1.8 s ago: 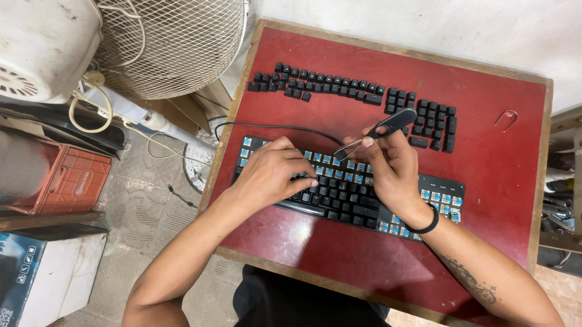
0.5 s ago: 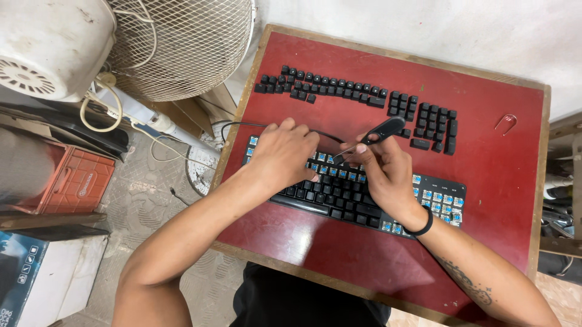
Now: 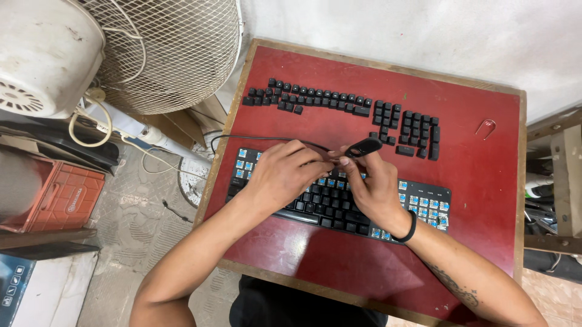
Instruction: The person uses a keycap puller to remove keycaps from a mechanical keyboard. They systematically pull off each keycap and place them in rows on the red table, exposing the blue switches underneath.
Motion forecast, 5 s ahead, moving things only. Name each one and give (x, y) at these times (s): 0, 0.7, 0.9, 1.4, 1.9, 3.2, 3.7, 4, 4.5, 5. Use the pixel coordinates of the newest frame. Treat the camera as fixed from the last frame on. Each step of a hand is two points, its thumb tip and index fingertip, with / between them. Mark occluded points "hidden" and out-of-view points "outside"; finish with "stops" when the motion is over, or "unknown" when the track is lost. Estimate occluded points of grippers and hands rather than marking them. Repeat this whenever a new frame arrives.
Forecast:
black-handled wire keycap puller: (356, 151) (365, 139) (362, 139) (361, 141) (352, 147) (362, 149) (378, 141) (374, 141) stops
black keycap: (334, 164) (306, 131) (304, 125) (305, 107) stops
black keycap: hidden hidden hidden hidden hidden (324, 170) (336, 158) (335, 160) stops
blue keyboard switch: hidden hidden hidden hidden hidden (316, 177) (314, 185) (313, 189) (316, 192) hidden
left hand: (329, 166)/(324, 168) (302, 133)/(302, 128) (302, 126)/(301, 123) (301, 112)/(301, 111) (300, 157)/(301, 154) (326, 171)/(319, 165) (313, 172)/(316, 169) (312, 189)/(308, 183) (316, 190)/(311, 191) (309, 188)/(307, 185)
right hand: (344, 158)/(341, 148) (354, 145)/(351, 138) (353, 148)/(349, 139) (353, 151)/(347, 141) (346, 158)/(342, 152) (350, 154)/(347, 151) (365, 145)/(363, 140) (362, 146)/(358, 143) stops

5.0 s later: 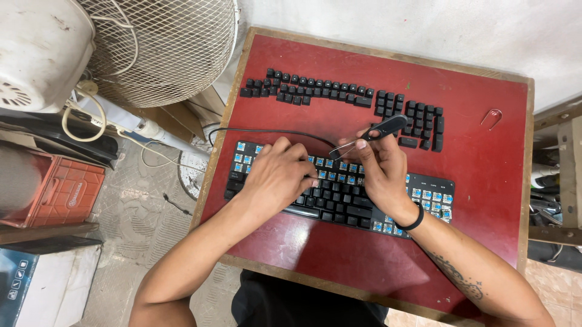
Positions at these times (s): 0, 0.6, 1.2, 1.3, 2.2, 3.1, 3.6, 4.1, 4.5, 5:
black-handled wire keycap puller: (374, 134) (366, 136) (360, 143) (361, 141) (366, 133) (360, 135) (338, 178) (333, 179) (351, 174) (379, 146)
black keycap: (335, 154) (330, 158) (336, 161) (334, 162) (313, 118) (313, 108) (314, 103) stops
black keycap: hidden hidden hidden hidden hidden hidden hidden hidden (326, 180) (339, 166)
left hand: (310, 181)/(308, 177) (312, 181)/(308, 169) (330, 163)/(331, 157) (329, 166)/(328, 156) (305, 117)/(304, 119) (309, 118)/(307, 116) (319, 171)/(314, 163) (318, 172)/(316, 163) (319, 170)/(315, 165) (344, 167)/(333, 162)
right hand: (362, 139)/(356, 135) (354, 142)/(350, 137) (349, 148)/(346, 141) (351, 148)/(347, 141) (355, 141)/(351, 134) (353, 145)/(346, 138) (336, 181)/(330, 175) (330, 181)/(326, 178) (341, 174)/(337, 171) (367, 151)/(361, 147)

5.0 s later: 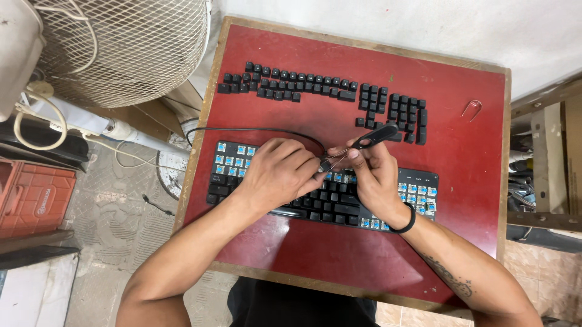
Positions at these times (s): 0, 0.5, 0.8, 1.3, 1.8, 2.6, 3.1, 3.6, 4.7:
black keycap: (325, 165) (335, 159) (333, 159) (332, 160) (331, 161) (331, 162) (332, 160) (329, 170) (339, 163)
blue keyboard switch: (320, 171) (313, 178) (311, 177) (312, 179) (314, 184) hidden hidden hidden hidden
left hand: (330, 167)/(318, 162) (322, 170)/(312, 169) (315, 180)/(313, 173) (313, 184)/(312, 176) (312, 187)/(313, 178) (314, 175)/(308, 182) (314, 180)/(306, 149) (305, 174)/(299, 157) (331, 165)/(330, 157)
right hand: (353, 148)/(347, 144) (364, 141)/(357, 139) (359, 141)/(353, 138) (357, 141)/(351, 138) (355, 141)/(350, 139) (354, 142)/(349, 139) (357, 140)/(350, 137) (356, 144)/(349, 140) (354, 146)/(350, 139)

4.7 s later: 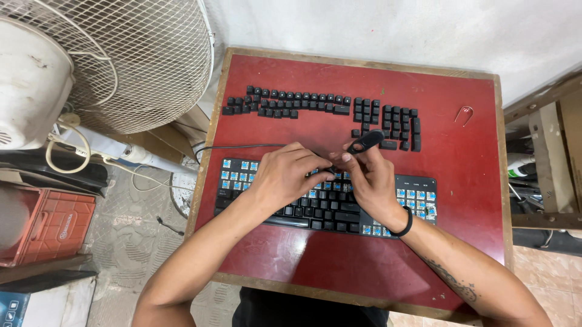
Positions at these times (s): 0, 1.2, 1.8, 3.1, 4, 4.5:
black-handled wire keycap puller: (358, 147) (362, 144) (335, 179) (372, 150) stops
black keycap: (332, 169) (303, 114) stops
left hand: (328, 173)/(326, 165) (299, 117)/(298, 116) (312, 176)/(312, 168) (326, 183)/(316, 183) (325, 193)/(319, 193) (317, 194)/(316, 192)
right hand: (348, 154)/(344, 148) (351, 150)/(348, 146) (332, 187)/(327, 182) (361, 154)/(357, 152) (357, 155)/(352, 154) (357, 155)/(352, 152)

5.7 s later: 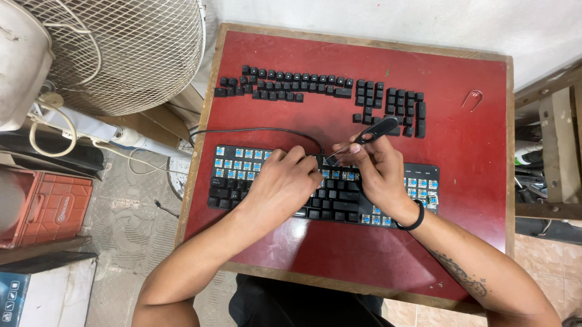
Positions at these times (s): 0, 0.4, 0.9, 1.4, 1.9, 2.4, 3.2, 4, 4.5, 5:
black-handled wire keycap puller: (367, 136) (366, 136) (372, 134) (361, 141) (373, 132) (370, 134) (348, 153) (348, 174) (351, 179) (372, 149)
black keycap: (332, 161) (331, 161) (336, 157) (345, 153) (333, 146) (312, 110) (308, 98) stops
black keycap: hidden hidden hidden hidden hidden hidden hidden hidden (325, 187) (342, 174)
left hand: (313, 180)/(312, 180) (316, 174)/(311, 180) (317, 180)/(309, 159) (334, 162)/(328, 159) (319, 149)/(318, 147) (308, 108)/(301, 111) (313, 151)/(313, 149) (313, 186)/(315, 177) (313, 187)/(314, 177) (341, 178)/(341, 176)
right hand: (354, 143)/(350, 140) (354, 144)/(349, 141) (359, 140)/(355, 137) (350, 148)/(346, 142) (362, 138)/(356, 134) (359, 141)/(354, 135) (345, 162)/(344, 159) (341, 181)/(337, 177) (344, 181)/(338, 179) (361, 158)/(357, 154)

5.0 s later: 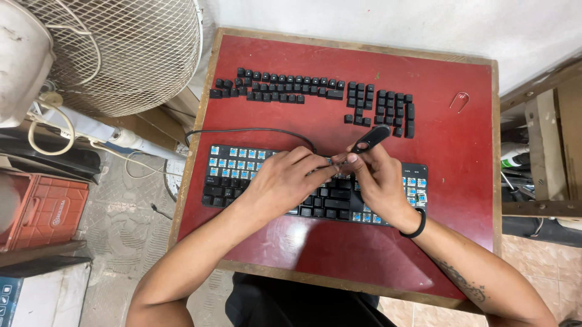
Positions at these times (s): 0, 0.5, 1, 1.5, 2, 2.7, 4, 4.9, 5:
black-handled wire keycap puller: (362, 146) (363, 144) (384, 135) (359, 152) (346, 175) (382, 148) (391, 132) (387, 134) (385, 135)
black keycap: (331, 165) (336, 169) (309, 116) (308, 108) (307, 100) stops
black keycap: hidden hidden hidden hidden hidden (337, 169) (350, 153) (347, 156) (346, 157)
left hand: (332, 173)/(332, 171) (332, 170)/(329, 164) (305, 112)/(298, 110) (307, 105)/(301, 103) (312, 189)/(310, 178) (337, 167)/(330, 167) (332, 183)/(327, 180) (330, 184)/(326, 167) (327, 183)/(322, 163)
right hand: (352, 154)/(348, 151) (353, 152)/(351, 146) (372, 142)/(366, 137) (350, 163)/(346, 157) (342, 178)/(335, 174) (370, 154)/(367, 151) (379, 138)/(373, 134) (375, 141)/(371, 138) (374, 141)/(369, 138)

